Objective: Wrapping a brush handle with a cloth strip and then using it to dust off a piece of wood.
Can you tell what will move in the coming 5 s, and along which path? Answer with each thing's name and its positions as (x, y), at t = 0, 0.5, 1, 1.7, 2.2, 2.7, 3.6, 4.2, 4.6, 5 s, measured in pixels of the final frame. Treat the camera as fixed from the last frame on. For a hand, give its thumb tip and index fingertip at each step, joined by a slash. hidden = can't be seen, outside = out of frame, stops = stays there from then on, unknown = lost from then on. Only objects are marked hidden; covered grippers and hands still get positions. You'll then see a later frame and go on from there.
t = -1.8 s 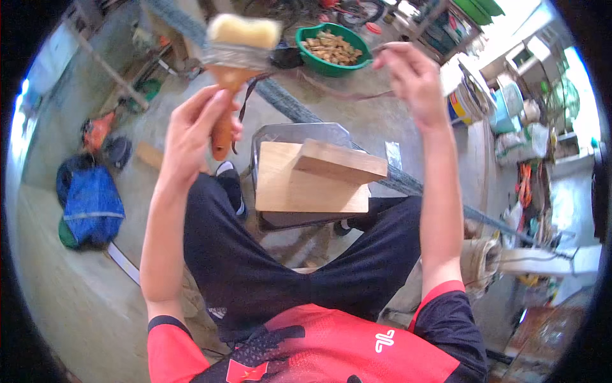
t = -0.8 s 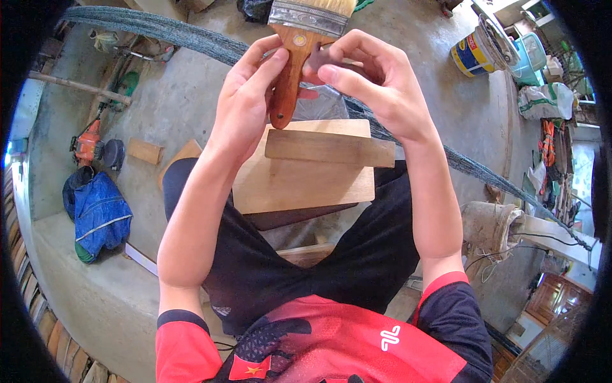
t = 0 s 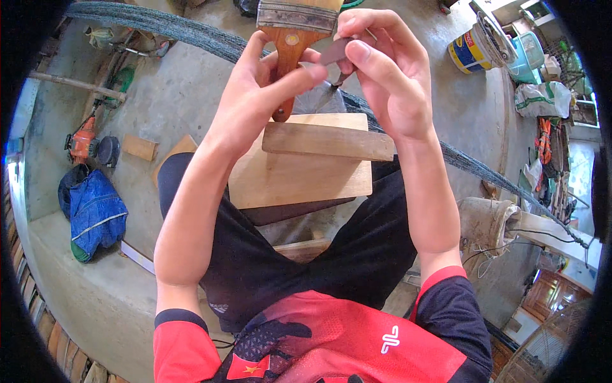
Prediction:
wooden-handled paintbrush: (293, 40) (275, 41) (287, 35) (285, 33) (290, 32) (292, 36) (290, 27) (302, 26) (300, 27) (285, 50)
brown cloth strip: (335, 54) (355, 70) (333, 55) (304, 47) (329, 50) (332, 51) (300, 42) (298, 45) (301, 47) (301, 66)
left hand: (311, 61)/(300, 42) (307, 68)/(292, 43) (283, 47)/(299, 40) (267, 38)/(297, 34) (274, 42)/(288, 36) (280, 47)/(288, 34) (277, 44)/(284, 29) (284, 48)/(277, 30) (289, 54)/(280, 40) (286, 75)/(294, 24)
right hand: (358, 39)/(348, 18) (312, 62)/(320, 57) (319, 63)/(313, 54) (315, 49)/(308, 54) (312, 52)/(312, 44) (318, 51)/(317, 43) (317, 43)/(320, 34) (308, 48)/(305, 36) (307, 52)/(294, 46) (303, 68)/(286, 61)

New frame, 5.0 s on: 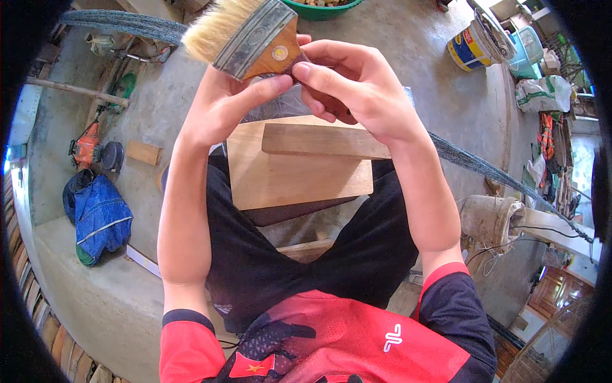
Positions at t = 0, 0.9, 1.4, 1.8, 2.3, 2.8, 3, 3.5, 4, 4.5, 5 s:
wooden-handled paintbrush: (280, 54) (303, 24) (309, 24) (293, 36) (293, 34) (296, 31) (306, 25) (298, 60) (291, 66) (321, 51) (290, 48)
brown cloth strip: (296, 69) (304, 49) (302, 47) (267, 59) (300, 54) (301, 48) (302, 47) (246, 64) (248, 28) (311, 55) (307, 61)
left hand: (282, 78)/(288, 28) (301, 68)/(301, 72) (297, 59)/(293, 58) (297, 60)/(292, 52) (290, 54)/(293, 50) (290, 59)/(292, 64) (295, 60)/(294, 77) outside/(283, 61) outside (263, 25)/(268, 19) (273, 79)/(299, 26)
right hand: (298, 70)/(282, 64) (319, 42)/(323, 27) (324, 42)/(310, 43) (309, 55)/(302, 51) (304, 54)/(299, 49) (309, 53)/(310, 44) (322, 44)/(323, 36) (311, 66)/(301, 48) (321, 82)/(313, 67) (347, 66)/(346, 83) (317, 59)/(302, 85)

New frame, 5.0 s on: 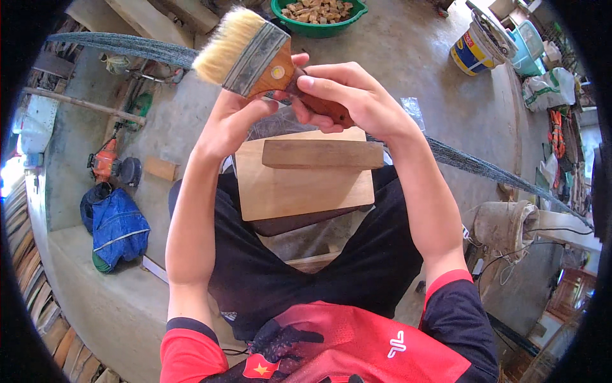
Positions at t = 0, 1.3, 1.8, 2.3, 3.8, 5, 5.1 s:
wooden-handled paintbrush: (277, 73) (285, 43) (301, 41) (284, 39) (269, 44) (234, 41) (241, 38)
brown cloth strip: (295, 82) (287, 97) (295, 88) (287, 78) (279, 64) (265, 56) (268, 57)
left hand: (268, 100)/(288, 50) (304, 87)/(305, 87) (315, 89)/(304, 80) (303, 80)/(297, 80) (274, 72)/(287, 65) (285, 72)/(285, 69) (284, 80)/(285, 74)
right hand: (301, 80)/(291, 103) (303, 57)/(291, 52) (303, 60)/(286, 67) (312, 65)/(297, 59) (301, 78)/(290, 81) (293, 94)/(299, 71) (299, 87)/(306, 63)

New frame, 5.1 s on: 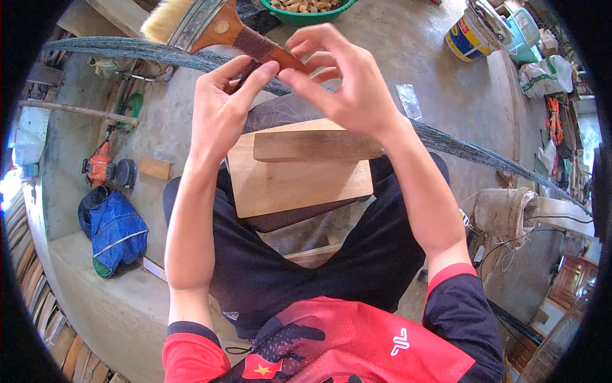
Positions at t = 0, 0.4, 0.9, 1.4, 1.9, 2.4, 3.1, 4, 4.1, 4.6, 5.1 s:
wooden-handled paintbrush: (222, 28) (212, 38) (208, 50) (227, 22) (228, 9) (208, 43) (206, 61) (243, 34) (242, 32) (275, 51) (352, 29)
brown cloth strip: (253, 46) (248, 47) (248, 56) (260, 41) (254, 31) (250, 49) (256, 59) (281, 62) (279, 58) (299, 86) (327, 75)
left hand: (271, 69)/(272, 63) (270, 62)/(269, 64) (273, 73)/(273, 76) (276, 63)/(282, 70) (263, 56)/(273, 61) (272, 63)/(273, 64) (282, 72)/(283, 67) (301, 94)/(300, 98) (300, 87)/(301, 93) (304, 126)/(310, 130) (297, 97)/(300, 92)
right hand: (286, 75)/(293, 50) (292, 73)/(291, 60) (292, 70)/(295, 56) (290, 71)/(304, 59) (286, 82)/(289, 63) (299, 71)/(288, 41) (299, 68)/(296, 52) (305, 73)/(288, 61) (303, 71)/(295, 61) (314, 91)/(288, 94) (313, 75)/(319, 64)

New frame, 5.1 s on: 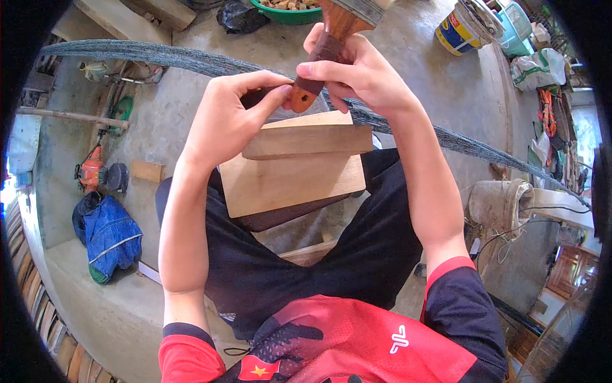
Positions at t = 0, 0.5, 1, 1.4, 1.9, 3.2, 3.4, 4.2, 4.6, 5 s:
wooden-handled paintbrush: (340, 21) (334, 30) (341, 42) (328, 29) (334, 22) (348, 34) (355, 49) (355, 64) (358, 89) (356, 81)
brown cloth strip: (316, 69) (302, 85) (295, 84) (310, 87) (316, 78) (298, 69) (294, 74) (290, 49) (276, 47) (272, 44)
left hand: (286, 93)/(289, 87) (294, 105)/(289, 88) (290, 92)/(287, 78) (296, 100)/(294, 89) (286, 94)/(282, 93) (275, 75)/(274, 68) (269, 75)/(270, 70) (249, 61)/(246, 46) (240, 59)/(229, 53) (224, 56)/(219, 46)
right hand: (301, 69)/(308, 58) (292, 81)/(291, 72) (310, 67)/(318, 54) (290, 59)/(300, 57) (297, 52)/(310, 49) (305, 42)/(306, 37) (307, 67)/(297, 58) (299, 75)/(293, 47) (293, 81)/(297, 28) (298, 80)/(297, 22)

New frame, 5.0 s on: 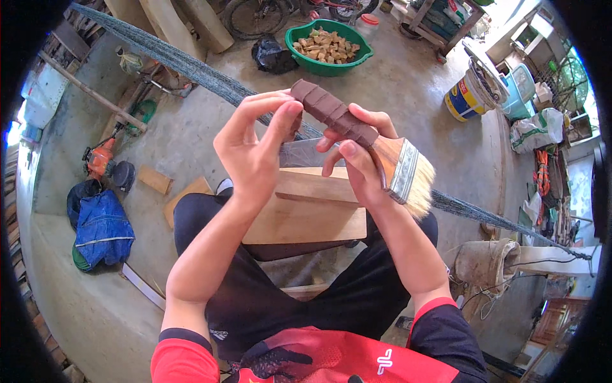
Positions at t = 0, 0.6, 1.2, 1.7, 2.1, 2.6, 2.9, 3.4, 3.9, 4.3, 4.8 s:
wooden-handled paintbrush: (384, 153) (367, 115) (359, 143) (389, 121) (374, 133) (369, 161) (370, 168) (373, 187) (374, 201) (371, 221) (370, 170)
brown cloth strip: (331, 111) (319, 117) (329, 130) (358, 100) (350, 114) (349, 118) (347, 132) (352, 155) (350, 180) (368, 210) (351, 151)
left hand: (292, 108)/(290, 99) (304, 123)/(297, 110) (325, 129)/(323, 115) (310, 129)/(311, 128) (334, 126)/(334, 105) (324, 124)/(327, 122) (327, 132)/(327, 131) (329, 149)/(330, 125) (323, 163)/(314, 153) (354, 201)/(375, 164) (342, 153)/(351, 126)
right hand: (344, 144)/(352, 99) (343, 120)/(312, 137) (329, 135)/(338, 138) (365, 104)/(366, 115) (344, 117)/(358, 118) (360, 105)/(351, 139) (354, 113)/(346, 153) (361, 141)/(354, 197) (367, 170)/(360, 220) (392, 184)/(349, 241) (356, 140)/(343, 159)

